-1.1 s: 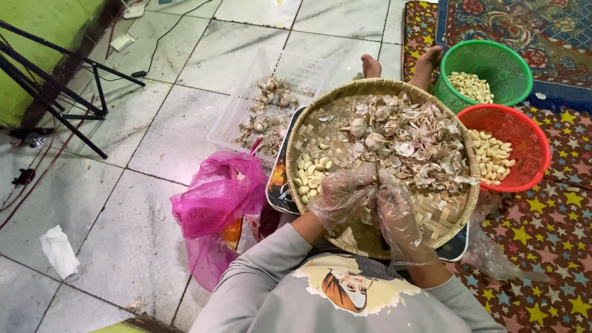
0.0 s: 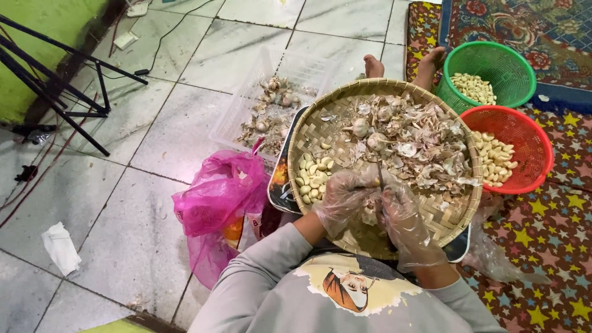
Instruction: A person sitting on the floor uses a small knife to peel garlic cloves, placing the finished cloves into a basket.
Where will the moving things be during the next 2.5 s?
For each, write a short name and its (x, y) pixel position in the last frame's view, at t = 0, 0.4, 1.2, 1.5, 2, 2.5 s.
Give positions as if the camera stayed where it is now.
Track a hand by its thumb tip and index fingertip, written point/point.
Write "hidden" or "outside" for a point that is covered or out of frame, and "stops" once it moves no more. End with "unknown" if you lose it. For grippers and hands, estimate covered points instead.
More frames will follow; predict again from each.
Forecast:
left hand: (376, 188)/(373, 180) (383, 193)/(379, 178) (374, 192)/(386, 181) (369, 186)/(379, 174) (363, 180)/(372, 166) (365, 177)/(374, 162)
right hand: (381, 189)/(383, 195) (393, 187)/(394, 195) (390, 188)/(395, 188) (397, 173)/(391, 181) (377, 194)/(375, 179) (387, 197)/(380, 182)

